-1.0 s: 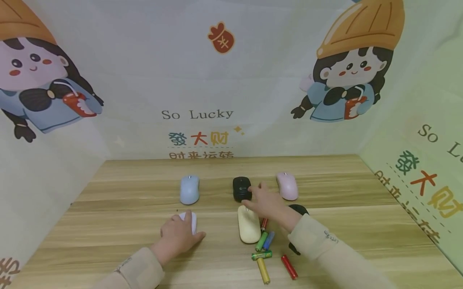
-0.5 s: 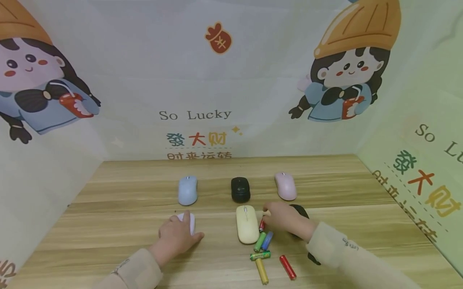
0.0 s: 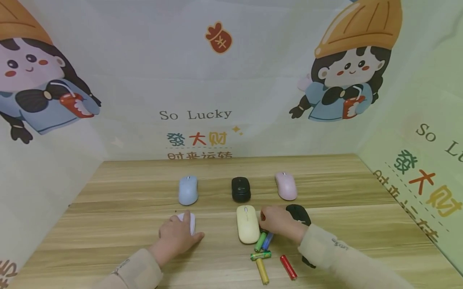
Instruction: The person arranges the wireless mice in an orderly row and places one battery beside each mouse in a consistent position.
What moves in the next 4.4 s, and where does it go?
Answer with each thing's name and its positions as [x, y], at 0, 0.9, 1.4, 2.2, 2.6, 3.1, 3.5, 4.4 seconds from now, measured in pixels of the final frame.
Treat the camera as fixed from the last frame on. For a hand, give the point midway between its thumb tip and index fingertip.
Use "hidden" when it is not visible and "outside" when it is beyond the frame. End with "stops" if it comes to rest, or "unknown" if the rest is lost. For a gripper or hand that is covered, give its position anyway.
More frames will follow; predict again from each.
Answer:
red battery with silver end: [263, 218] [263, 221] [283, 181] [299, 180] [299, 183] [299, 183] [299, 184] hidden
right hand: [256, 217] [257, 218] [269, 178] [287, 179] [287, 181] [286, 182] [287, 181] [274, 191]

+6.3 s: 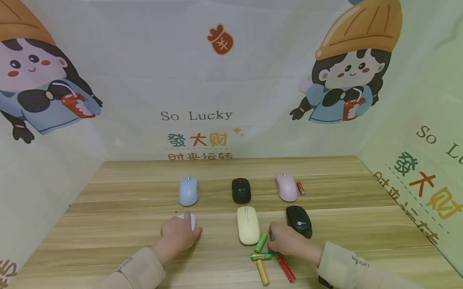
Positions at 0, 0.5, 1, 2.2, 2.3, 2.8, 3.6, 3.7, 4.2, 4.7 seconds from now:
blue battery: [272, 237] [280, 221] [318, 213] [313, 217] stops
right hand: [261, 234] [270, 219] [304, 206] [299, 214] [299, 214] [299, 213] [302, 199] [299, 198] [273, 243] [275, 258]

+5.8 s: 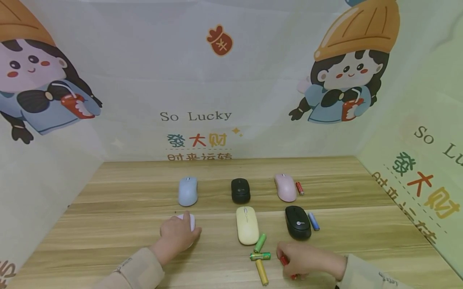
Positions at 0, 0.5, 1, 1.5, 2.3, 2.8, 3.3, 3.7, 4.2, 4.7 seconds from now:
red battery: [284, 262] [276, 220] [259, 180] [254, 185] [253, 185] [253, 186] stops
light green battery: [260, 243] [260, 243] [260, 243] [260, 243] [260, 243] [260, 243] [260, 243] [260, 243] [259, 248] [271, 244]
right hand: [274, 257] [266, 217] [250, 180] [245, 184] [245, 183] [248, 178] [253, 193] [252, 228] [251, 239] [257, 237]

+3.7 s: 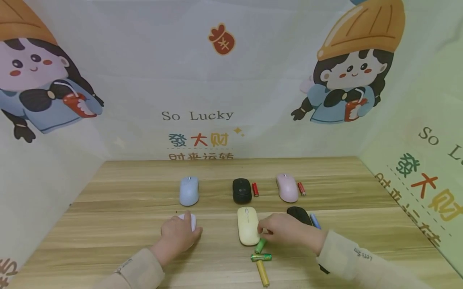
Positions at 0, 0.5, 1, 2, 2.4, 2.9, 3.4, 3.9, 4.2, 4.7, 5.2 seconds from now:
light green battery: [260, 245] [260, 249] [272, 245] [265, 224] [264, 223] stops
right hand: [253, 228] [252, 239] [259, 237] [253, 215] [251, 214] [251, 214] [250, 214] [253, 213] [262, 206] [289, 203] [288, 206]

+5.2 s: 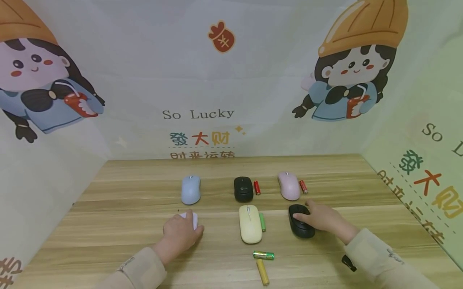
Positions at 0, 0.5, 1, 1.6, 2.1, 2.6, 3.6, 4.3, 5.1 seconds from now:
green and gold battery: [264, 255] [264, 255] [264, 255] [272, 257] [274, 256] hidden hidden hidden hidden
left hand: [193, 214] [205, 211] [258, 261] [261, 248] [260, 247] [261, 246] [215, 188] [212, 188] [209, 181]

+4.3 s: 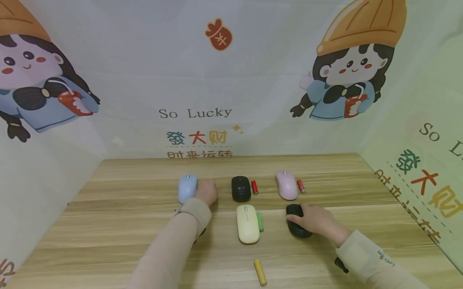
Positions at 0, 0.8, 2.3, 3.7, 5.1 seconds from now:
yellow battery: [260, 272] [260, 272] hidden [229, 219] hidden
left hand: [210, 187] [206, 180] [254, 267] [229, 219] [202, 215]

